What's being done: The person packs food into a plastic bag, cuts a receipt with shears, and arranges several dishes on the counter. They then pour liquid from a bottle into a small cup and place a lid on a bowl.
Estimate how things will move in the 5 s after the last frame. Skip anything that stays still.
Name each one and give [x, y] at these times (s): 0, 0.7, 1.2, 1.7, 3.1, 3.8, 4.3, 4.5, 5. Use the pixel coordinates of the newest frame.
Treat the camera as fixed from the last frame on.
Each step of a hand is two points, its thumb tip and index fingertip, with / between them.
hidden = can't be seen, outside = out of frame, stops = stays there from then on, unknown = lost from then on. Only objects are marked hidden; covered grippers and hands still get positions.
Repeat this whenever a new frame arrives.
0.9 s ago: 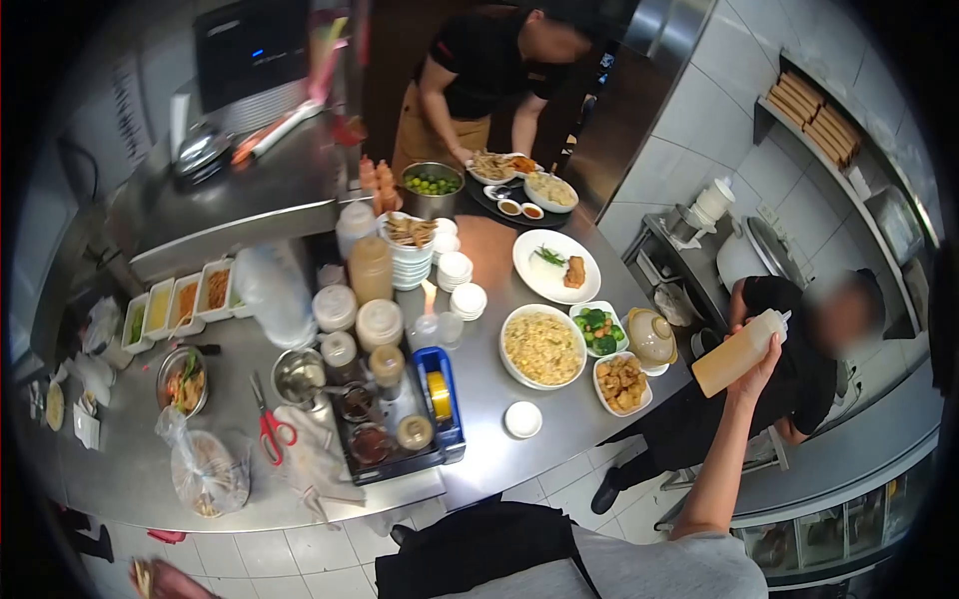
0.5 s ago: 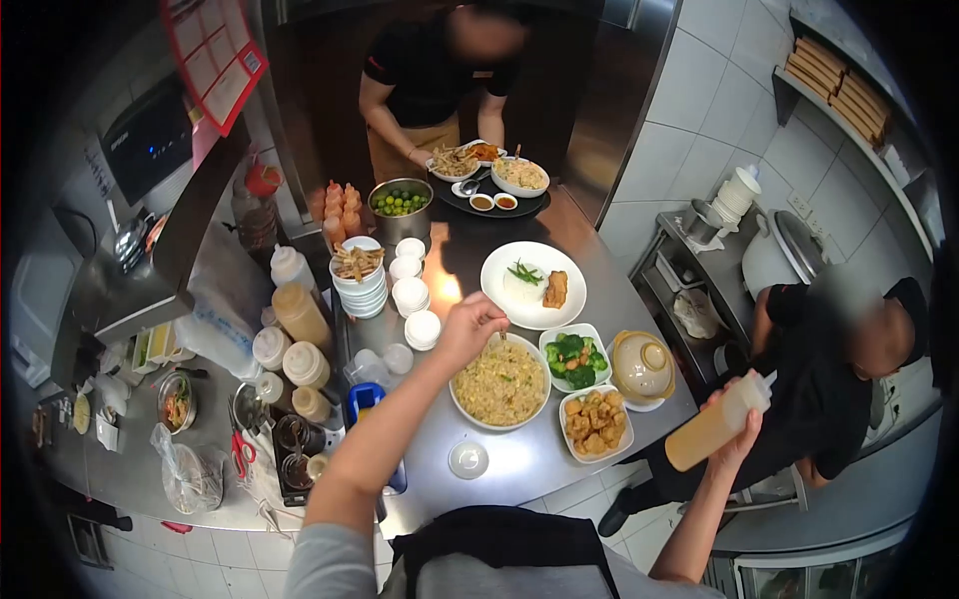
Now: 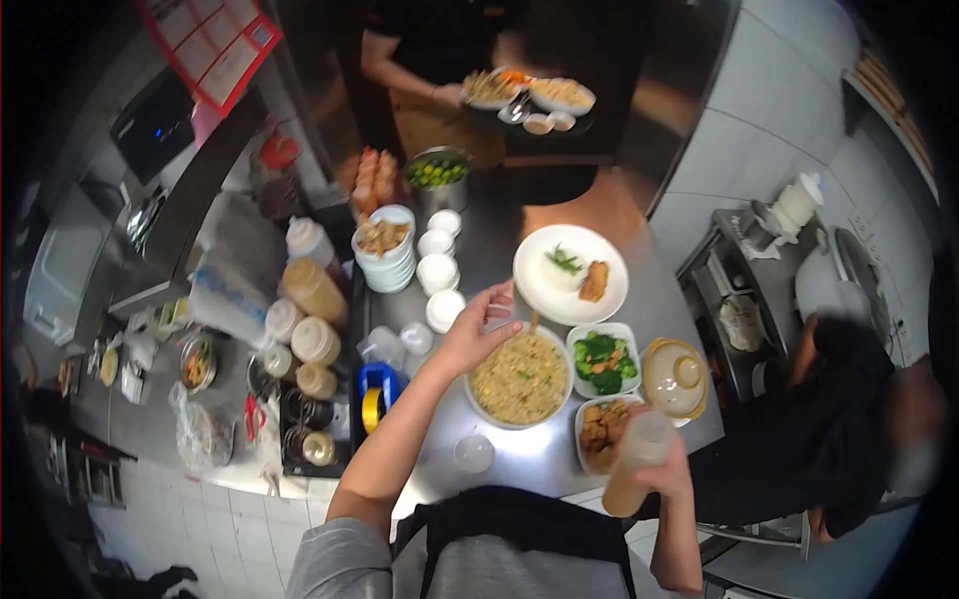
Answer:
squeeze bottle of tan sauce: [635, 464] [525, 492] [524, 495] [530, 493] [532, 440] [559, 431] [538, 470] [537, 460] [526, 484]
left hand: [520, 331]/[507, 290] [470, 475]/[465, 425] [470, 475]/[458, 423] [471, 472]/[457, 421] [388, 533]/[382, 501] [364, 530]/[360, 503] [339, 530]/[351, 514] [341, 530]/[345, 513] [350, 541]/[351, 527]
right hand: [637, 477]/[637, 412] [489, 502]/[507, 474] [482, 499]/[506, 466] [484, 495]/[511, 466] [519, 430]/[541, 366] [591, 380]/[593, 351] [523, 473]/[563, 455] [510, 468]/[557, 433] [512, 496]/[526, 468]

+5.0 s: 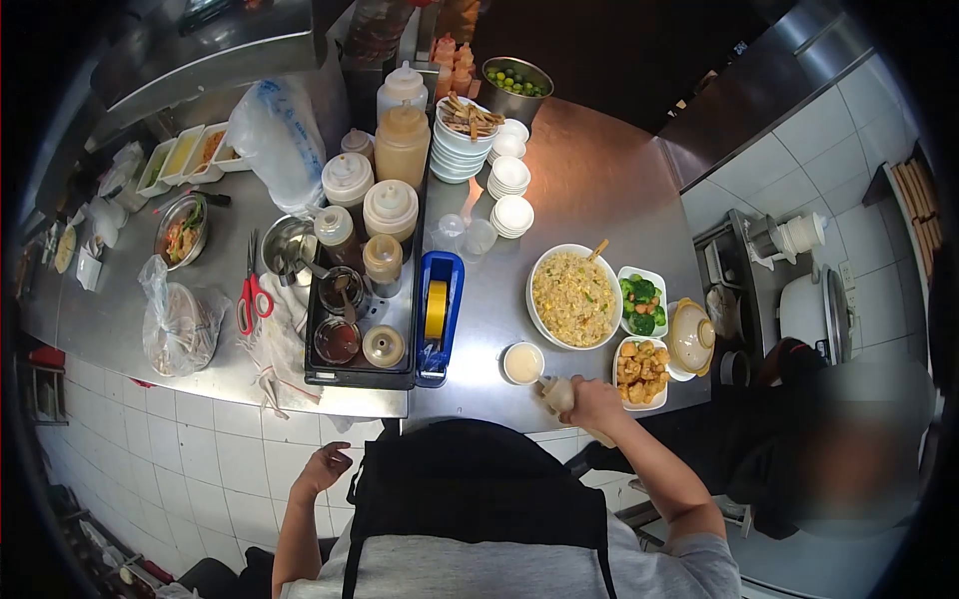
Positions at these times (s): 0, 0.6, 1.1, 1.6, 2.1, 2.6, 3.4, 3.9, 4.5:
squeeze bottle of tan sauce: [574, 407] [572, 396] [572, 400] [436, 289] [387, 303] stops
small white sauce cup: [523, 362] [523, 362] [523, 362] [523, 362] [523, 362] [523, 362] [527, 364] [593, 319] [619, 229]
left hand: [348, 465]/[349, 448] [350, 475]/[348, 459] [326, 475]/[327, 461] [156, 187]/[159, 179] [284, 123]/[277, 112] [236, 140]/[228, 138] [536, 363]/[530, 362] [603, 332]/[618, 295] [393, 562]/[378, 567]
right hand: [566, 419]/[579, 391] [570, 409]/[580, 382] [564, 415]/[571, 383] [417, 325]/[459, 252] [393, 310]/[406, 270] [527, 367]/[544, 338] [528, 387]/[541, 330] [606, 345]/[623, 270] [618, 244]/[631, 208]

